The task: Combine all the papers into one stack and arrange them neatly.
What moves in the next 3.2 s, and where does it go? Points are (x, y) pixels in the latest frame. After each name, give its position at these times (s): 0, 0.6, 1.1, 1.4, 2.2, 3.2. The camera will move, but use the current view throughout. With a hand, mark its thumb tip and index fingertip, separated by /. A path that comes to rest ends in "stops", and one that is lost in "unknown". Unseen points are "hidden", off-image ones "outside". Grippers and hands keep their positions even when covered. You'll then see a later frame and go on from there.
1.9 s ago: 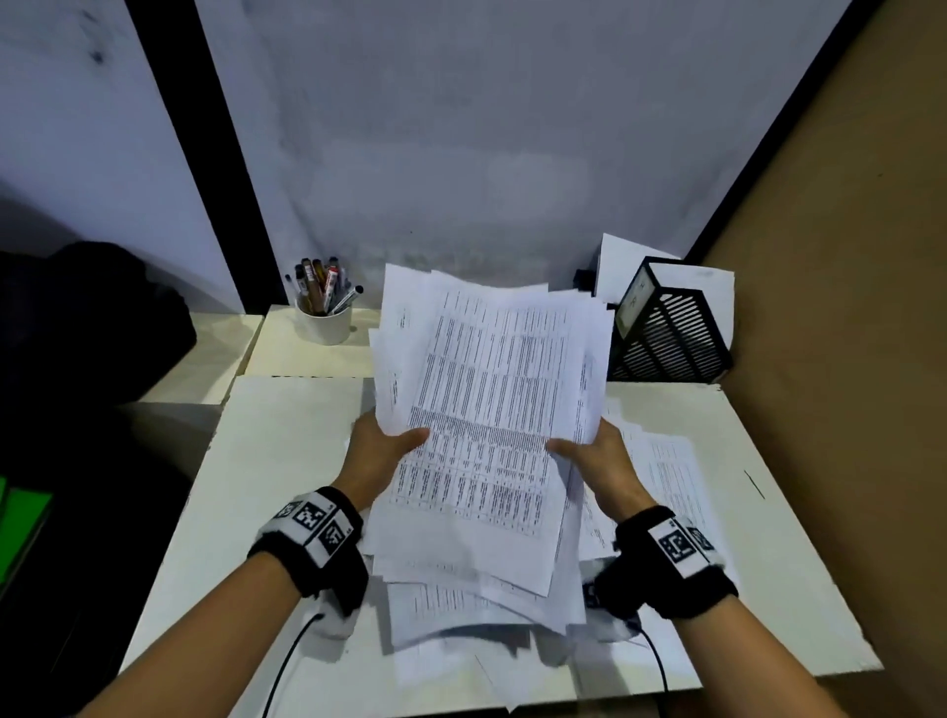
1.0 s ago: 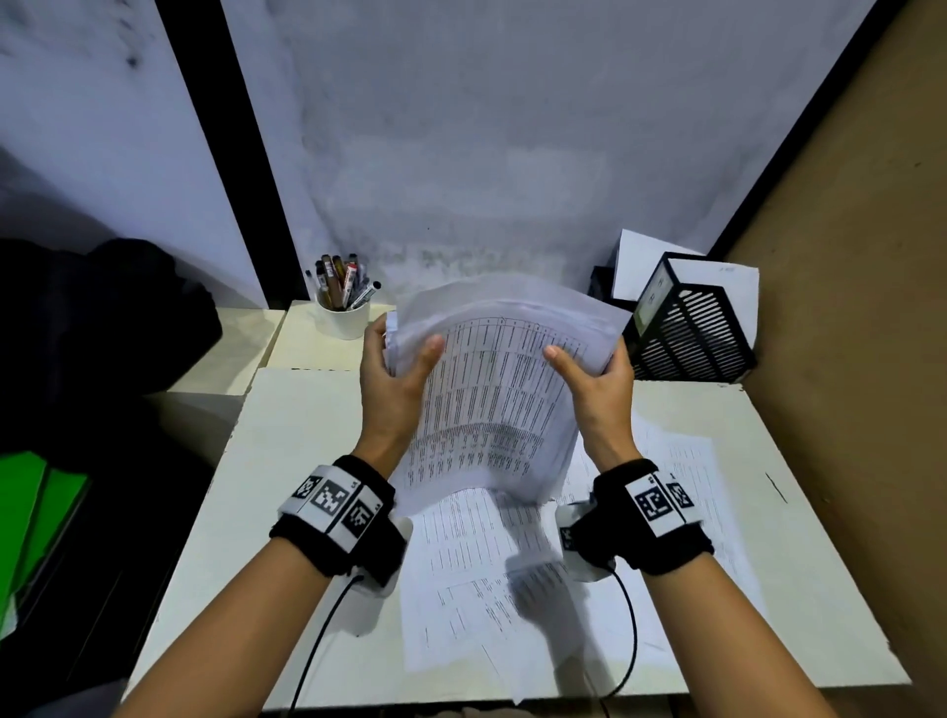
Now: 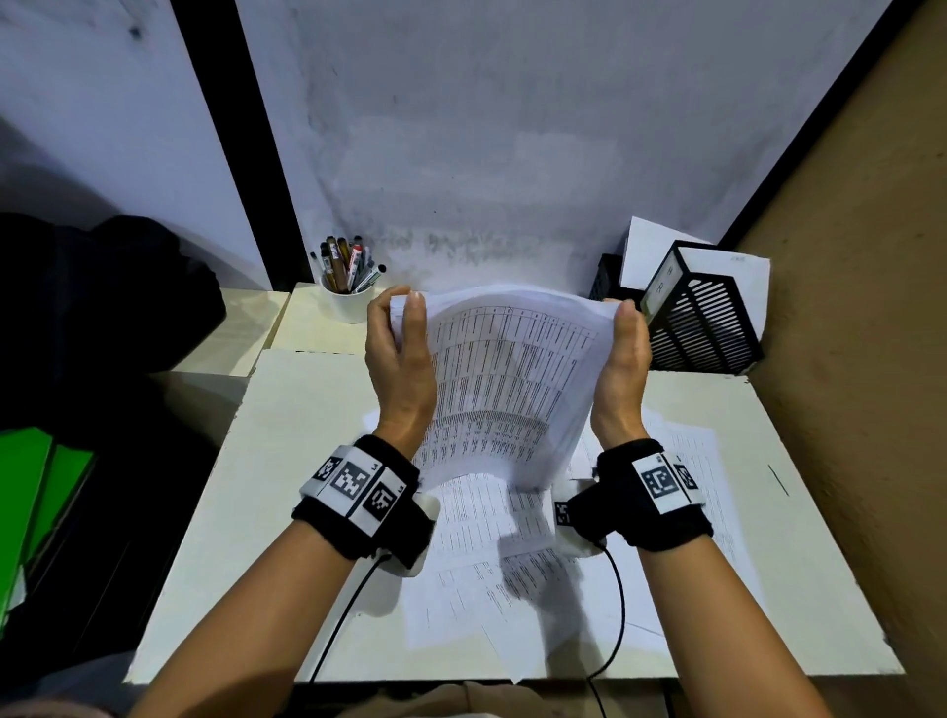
main stack of printed papers: (503, 388) (496, 394) (496, 390) (492, 400) (534, 334) (459, 448)
loose bunch of printed sheets: (688, 474) (688, 474) (688, 474) (688, 474) (688, 474) (620, 479)
left hand: (427, 291)/(414, 287) (435, 382)/(411, 351) (432, 380)/(418, 356) (430, 389)/(402, 353) (467, 402)/(462, 399) (415, 485)/(406, 506)
right hand: (615, 291)/(595, 308) (555, 389)/(574, 362) (558, 383)/(571, 356) (564, 393)/(583, 365) (602, 340)/(618, 306) (643, 501)/(711, 497)

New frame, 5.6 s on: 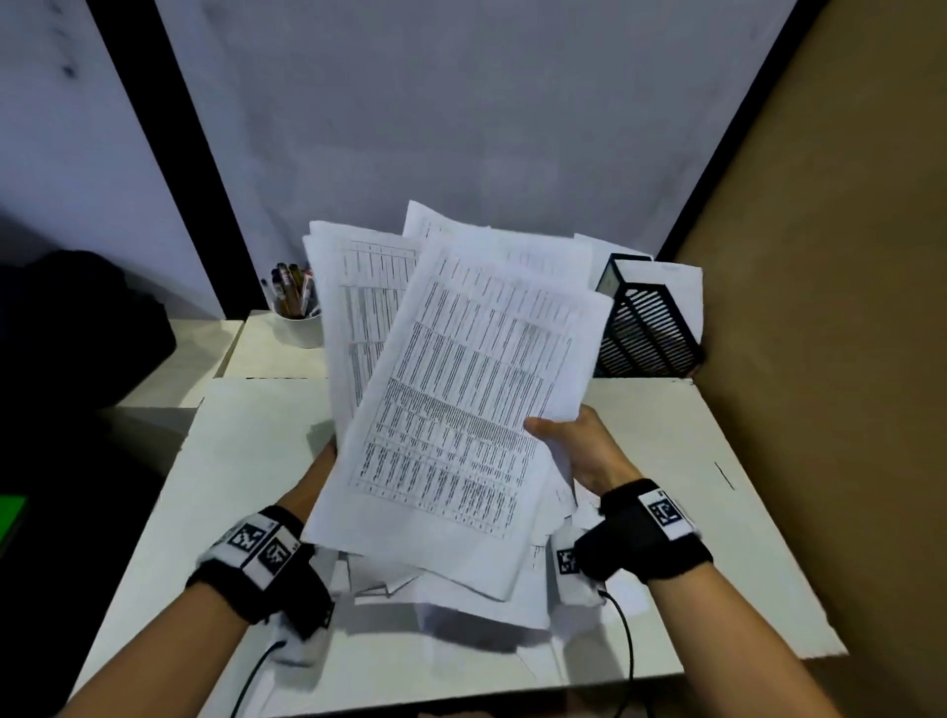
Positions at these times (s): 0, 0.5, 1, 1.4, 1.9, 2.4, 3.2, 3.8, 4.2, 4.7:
main stack of printed papers: (363, 333) (437, 388) (451, 404) (452, 407) (445, 414) (446, 411) (447, 402) (446, 339) (359, 441) (361, 454)
loose bunch of printed sheets: (466, 400) (486, 378) hidden hidden hidden hidden hidden hidden hidden hidden
loose bunch of printed sheets: (511, 644) (511, 644) (511, 644) (511, 644) (511, 644) (511, 644) (511, 644) (511, 644) (531, 503) (513, 486)
left hand: (360, 421)/(387, 413) (392, 422)/(392, 406) (405, 404)/(386, 365) (391, 389)/(381, 369) (397, 425)/(374, 395) (364, 323)/(357, 324) (394, 404)/(370, 375) (389, 397)/(383, 399) (310, 479)/(294, 493) (313, 489)/(301, 504)
right hand: (526, 429)/(524, 402) (504, 423)/(515, 398) (505, 361)/(540, 308) (506, 396)/(513, 378) (482, 399)/(516, 365) (532, 306)/(541, 317) (493, 402)/(511, 377) (517, 312)/(521, 292) (576, 458)/(600, 461) (509, 483)/(534, 478)

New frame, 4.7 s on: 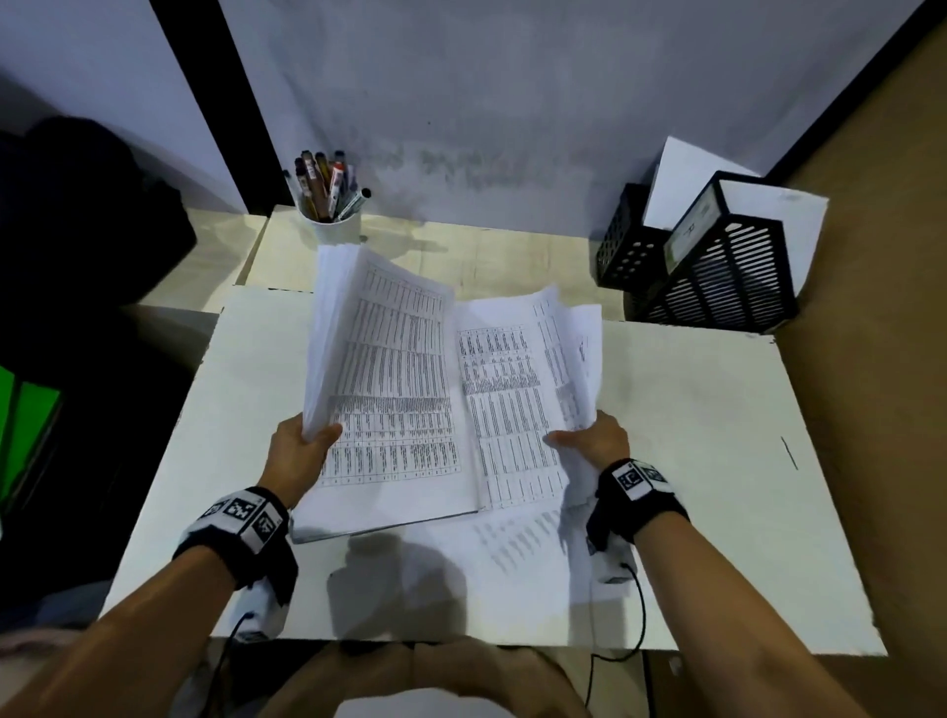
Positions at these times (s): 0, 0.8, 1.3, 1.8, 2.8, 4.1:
main stack of printed papers: (389, 392) (371, 387) (377, 398) (392, 395) (412, 386) (455, 379)
loose bunch of printed sheets: (555, 452) (590, 439) (687, 448) (742, 415) (745, 356) (533, 347)
left hand: (336, 425)/(323, 442) (314, 423)/(311, 428) (323, 427)/(315, 438) (341, 422)/(324, 439) (372, 409)/(370, 405) (343, 315)/(393, 318)
right hand: (547, 437)/(574, 432) (629, 395)/(637, 391) (781, 402)/(782, 395) (847, 363)/(844, 361) (813, 357)/(790, 367) (584, 385)/(589, 357)

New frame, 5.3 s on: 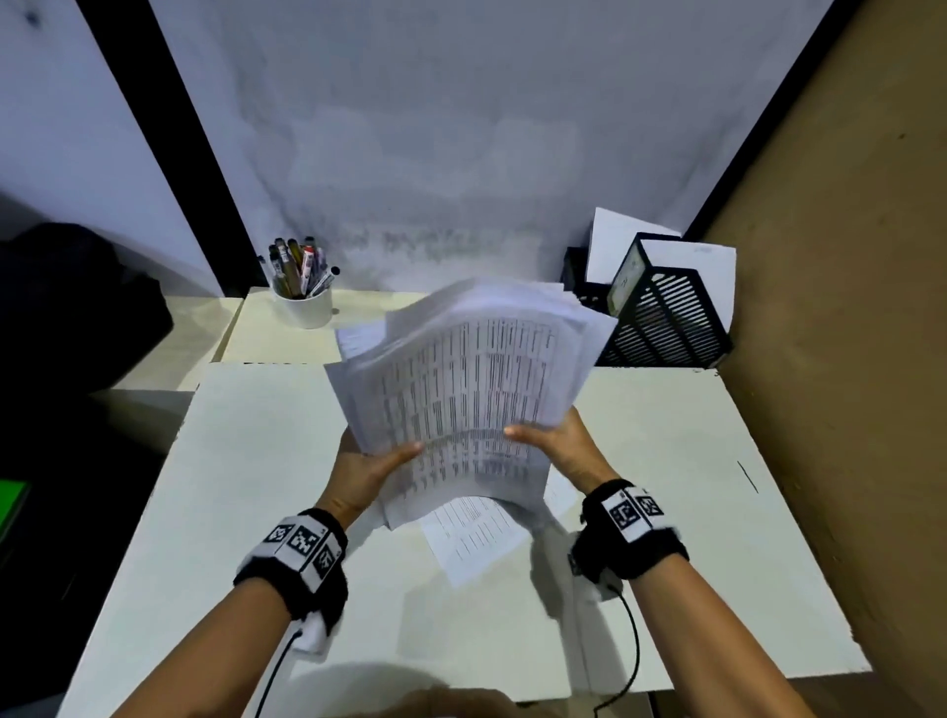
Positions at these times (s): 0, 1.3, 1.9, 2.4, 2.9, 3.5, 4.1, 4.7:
main stack of printed papers: (466, 407) (480, 408) (477, 402) (469, 397) (472, 400) (469, 391) (457, 424) (457, 423)
single printed sheet: (481, 530) (469, 263) hidden hidden hidden hidden hidden hidden
left hand: (435, 439)/(406, 406) (420, 417)/(409, 400) (432, 393)/(385, 347) (410, 380)/(400, 360) (386, 304)/(371, 292) (433, 359)/(364, 315) (395, 412)/(355, 371) (400, 397)/(378, 360)
right hand: (499, 428)/(508, 393) (532, 407)/(548, 379) (536, 383)/(555, 341) (530, 372)/(548, 347) (575, 298)/(572, 330) (525, 344)/(553, 323) (524, 418)/(545, 382) (449, 380)/(453, 281)

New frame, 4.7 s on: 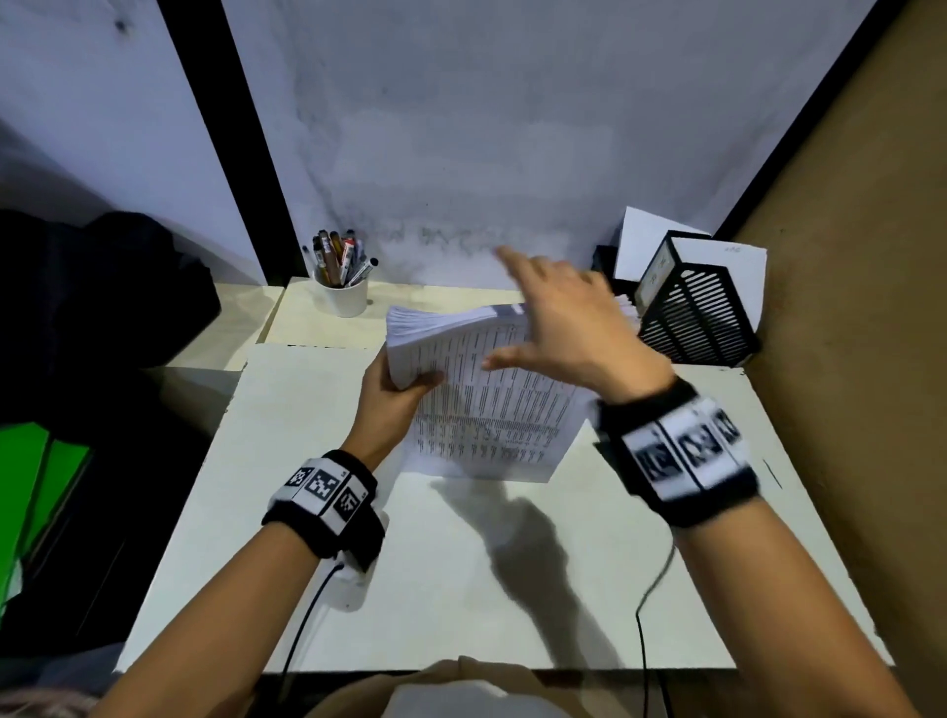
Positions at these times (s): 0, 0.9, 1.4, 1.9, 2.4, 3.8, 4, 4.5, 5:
main stack of printed papers: (496, 397) (538, 372) (512, 418) (491, 422) (500, 408) (502, 361) (492, 373) (481, 401) (496, 385)
left hand: (442, 373)/(423, 338) (433, 370)/(425, 353) (419, 401)/(414, 388) (417, 399)/(413, 389) (416, 386)/(413, 378) (458, 343)/(459, 342) (431, 351)/(435, 348) (450, 398)/(429, 377) (470, 408)/(462, 399)
right hand: (493, 354)/(499, 264) (632, 396)/(638, 376) (597, 420)/(607, 401) (564, 399)/(612, 323) (497, 391)/(493, 356) (590, 336)/(615, 325) (598, 339)/(602, 324) (533, 397)/(539, 380) (551, 420)/(554, 408)

